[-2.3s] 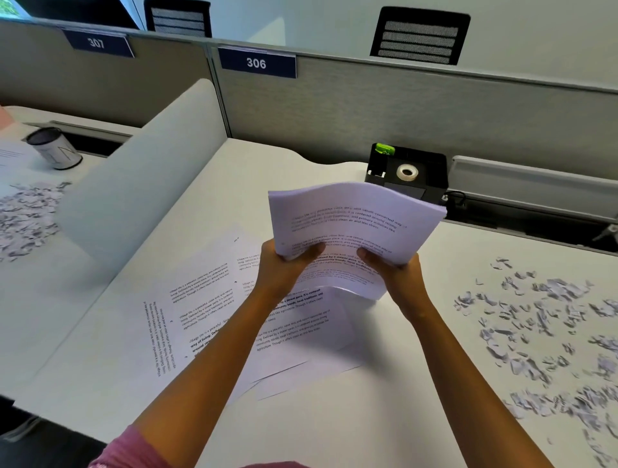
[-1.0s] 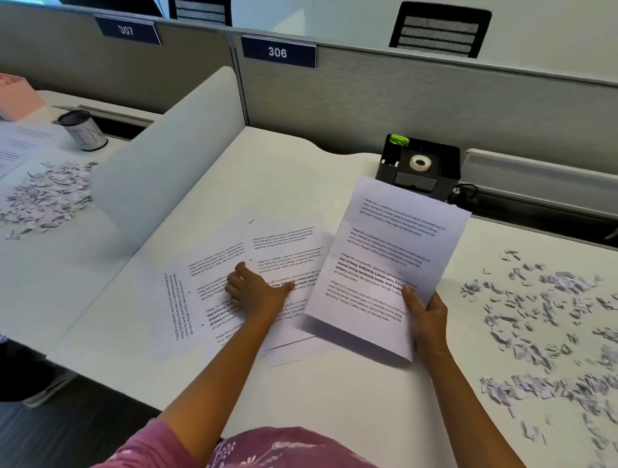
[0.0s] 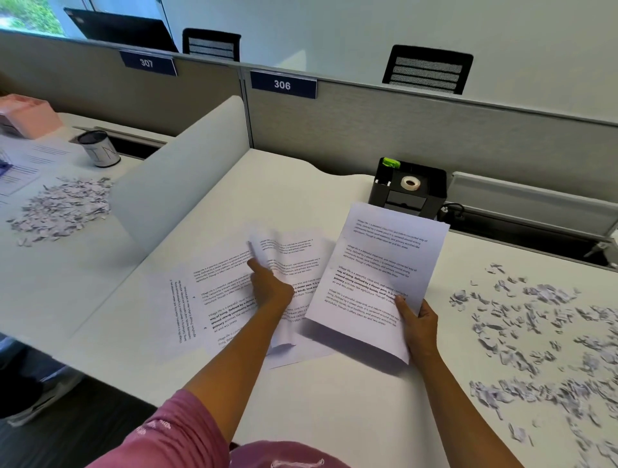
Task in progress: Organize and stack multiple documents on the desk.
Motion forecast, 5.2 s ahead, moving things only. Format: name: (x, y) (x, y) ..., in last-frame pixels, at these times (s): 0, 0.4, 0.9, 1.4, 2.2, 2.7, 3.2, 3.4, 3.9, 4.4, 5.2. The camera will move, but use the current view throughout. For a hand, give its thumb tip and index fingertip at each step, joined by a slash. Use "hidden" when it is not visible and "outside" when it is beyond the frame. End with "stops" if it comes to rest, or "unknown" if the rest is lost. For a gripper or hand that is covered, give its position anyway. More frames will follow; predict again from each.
stack of printed papers: (377, 278) (403, 265) (394, 267) (390, 271) (388, 273) (391, 269) (393, 268) (393, 268) (390, 267) stops
printed paper sheet: (292, 285) (300, 293) (251, 295) (245, 300) (246, 298) (226, 269) (305, 298) (301, 293) (264, 284) (286, 288) (282, 281)
printed paper sheet: (230, 299) (230, 299) hidden hidden (210, 317) (216, 298) (282, 315) (283, 313) (267, 328) (230, 267) (225, 257)
printed paper sheet: (182, 311) (182, 311) (182, 311) (182, 311) (182, 311) (182, 311) (182, 311) (182, 311) (190, 307) (305, 348) (305, 348)
left hand: (291, 292)/(257, 263) (295, 297)/(270, 277) (245, 304)/(218, 307) (240, 304)/(183, 302) (238, 305)/(200, 305) (194, 265)/(184, 262) (280, 287)/(275, 278) (272, 283)/(270, 277) (238, 301)/(214, 300) (255, 283)/(242, 268) (240, 283)/(230, 282)
right hand: (399, 297)/(401, 290) (411, 295)/(415, 290) (405, 295)/(408, 290) stops

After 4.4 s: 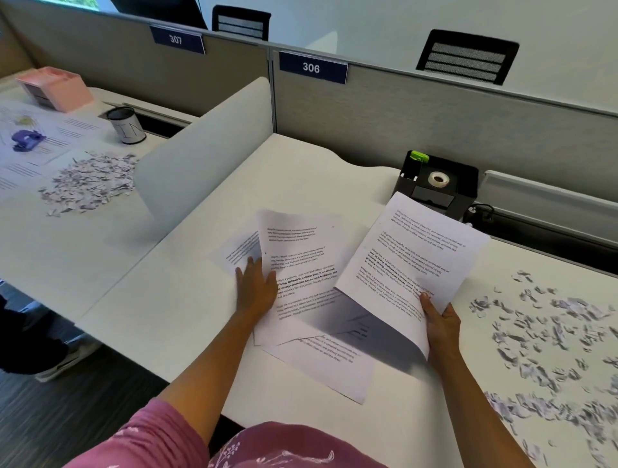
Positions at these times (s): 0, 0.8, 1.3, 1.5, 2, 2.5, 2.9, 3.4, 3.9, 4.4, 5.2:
stack of printed papers: (410, 267) (407, 269) (406, 269) (408, 270) (405, 269) (404, 266) (377, 267) (346, 276) (372, 225) (367, 230) (365, 233)
printed paper sheet: (301, 278) (297, 271) (288, 269) (285, 259) (283, 199) (326, 248) (342, 265) (345, 273) (371, 226) (367, 230) (365, 233)
printed paper sheet: (246, 253) (242, 242) (234, 240) (233, 230) (289, 218) (325, 284) hidden hidden hidden hidden hidden
left hand: (271, 270)/(258, 254) (255, 269)/(246, 267) (243, 262)/(235, 263) (249, 254)/(243, 251) (249, 198)/(242, 196) (297, 226)/(296, 220) (309, 232)/(298, 227) (325, 248)/(325, 242) (345, 220)/(340, 206) (346, 210)/(342, 199) (348, 205)/(341, 198)
right hand: (423, 295)/(425, 287) (422, 294)/(424, 288) (422, 294)/(424, 288) (422, 294)/(424, 288) (420, 293)/(423, 286) (401, 281)/(400, 275) (401, 277)/(396, 269) (403, 259)/(381, 262) (392, 250)/(398, 233) (388, 230)/(402, 212) (386, 229)/(398, 210)

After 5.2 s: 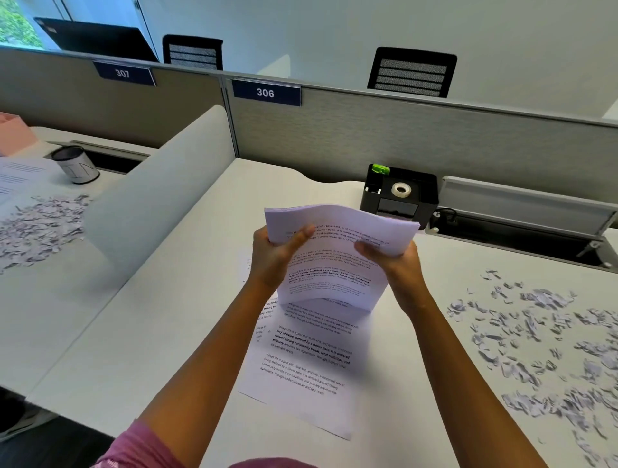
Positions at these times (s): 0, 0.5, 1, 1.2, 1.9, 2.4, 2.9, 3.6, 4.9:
stack of printed papers: (334, 258) (337, 265) (350, 259) (341, 300) (331, 336) (334, 324) (297, 297) (297, 308) (325, 252)
printed paper sheet: (334, 258) (337, 265) (350, 259) (341, 300) (331, 336) (334, 324) (297, 297) (297, 308) (325, 252)
printed paper sheet: (307, 362) (307, 362) (307, 362) (307, 362) (308, 423) (321, 385) (294, 318) (290, 316) hidden
printed paper sheet: (266, 309) (266, 309) (266, 309) (266, 309) (266, 309) (266, 309) (285, 310) (281, 308) hidden
left hand: (313, 233)/(306, 224) (318, 263)/(308, 248) (322, 285)/(312, 278) (321, 307)/(309, 296) (300, 335)/(289, 319) (302, 311)/(288, 306) (269, 300)/(248, 295) (273, 294)/(262, 292) (305, 230)/(297, 218)
right hand: (354, 252)/(364, 230) (355, 282)/(361, 258) (370, 284)/(370, 274) (369, 307)/(368, 301) (351, 346)/(366, 332) (365, 319)/(370, 307) (325, 284)/(333, 269) (320, 296)/(332, 283) (350, 242)/(358, 224)

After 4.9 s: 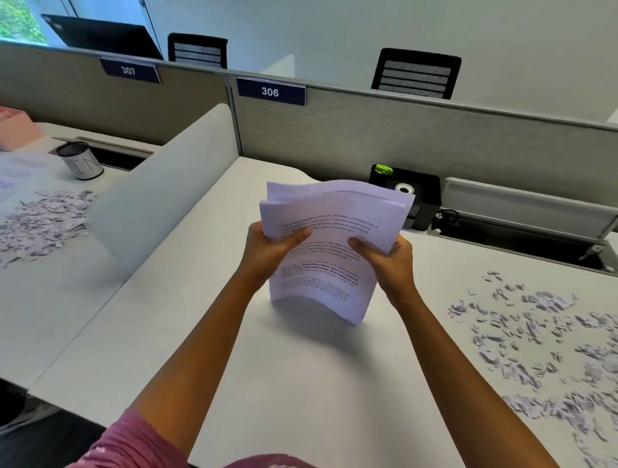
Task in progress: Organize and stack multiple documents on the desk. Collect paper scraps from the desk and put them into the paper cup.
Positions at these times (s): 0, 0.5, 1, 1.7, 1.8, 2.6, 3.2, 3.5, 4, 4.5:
stack of printed papers: (328, 251) (330, 245) (331, 247) (335, 253) (335, 255) (339, 252) (309, 246) (313, 236) (320, 232) (318, 233)
printed paper sheet: (328, 251) (330, 245) (331, 247) (335, 253) (335, 255) (339, 252) (309, 246) (313, 236) (320, 232) (318, 233)
left hand: (308, 228)/(301, 216) (302, 197)/(296, 192) (308, 199)/(300, 197) (319, 247)/(306, 228) (319, 256)/(306, 237) (313, 284)/(308, 266) (294, 268)/(286, 258) (297, 251)/(283, 240) (305, 247)/(279, 232) (293, 264)/(269, 257)
right hand: (353, 241)/(361, 224) (364, 205)/(374, 202) (361, 218)/(376, 206) (352, 257)/(358, 240) (349, 266)/(356, 247) (352, 287)/(354, 276) (338, 272)/(341, 274) (346, 270)/(348, 261) (352, 268)/(351, 260) (356, 290)/(359, 282)

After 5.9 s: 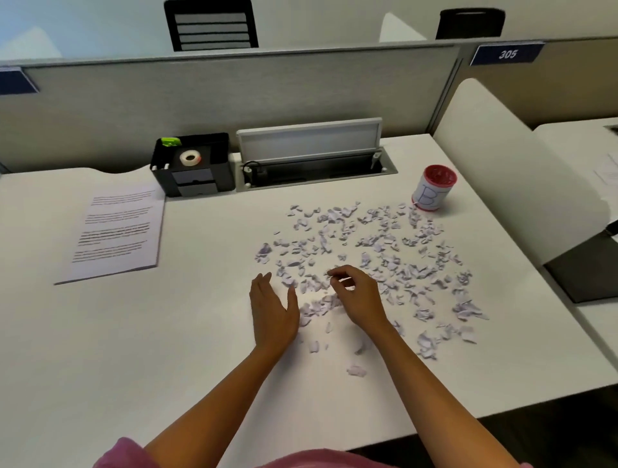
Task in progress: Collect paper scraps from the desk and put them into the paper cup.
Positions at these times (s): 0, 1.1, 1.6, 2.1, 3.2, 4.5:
handful of paper scraps: (372, 222) (372, 222) (370, 221) (376, 236) (441, 168) hidden
left hand: (295, 286)/(273, 272) (352, 236)/(340, 218) (372, 216)/(356, 195) (372, 230)/(373, 227) (410, 197)/(409, 193) (370, 209)/(356, 194)
right hand: (339, 276)/(334, 273) (387, 213)/(399, 200) (380, 210)/(390, 197) (394, 230)/(386, 220) (441, 170)/(436, 163) (395, 217)/(404, 204)

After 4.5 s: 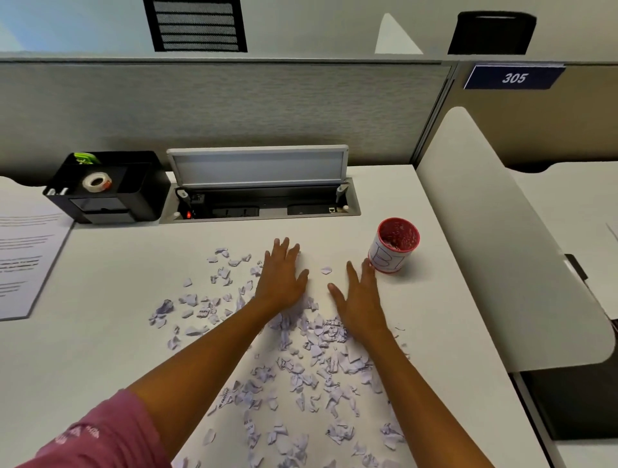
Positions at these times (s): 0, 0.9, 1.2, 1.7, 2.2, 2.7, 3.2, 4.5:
handful of paper scraps: (311, 311) (314, 320) (318, 330) (334, 333) (344, 328) (352, 320) (420, 235) hidden
left hand: (306, 266)/(295, 243) (306, 323)/(313, 284) (308, 330)/(317, 320) (295, 332)/(301, 329) (345, 319)/(345, 310) (320, 301)/(333, 290) (304, 330)/(307, 301) (234, 269)/(223, 243)
right hand: (334, 282)/(352, 262) (323, 324)/(325, 299) (332, 327)/(328, 317) (341, 326)/(337, 320) (342, 307)/(338, 307) (355, 297)/(346, 288) (430, 212)/(417, 210) (277, 279)/(292, 251)

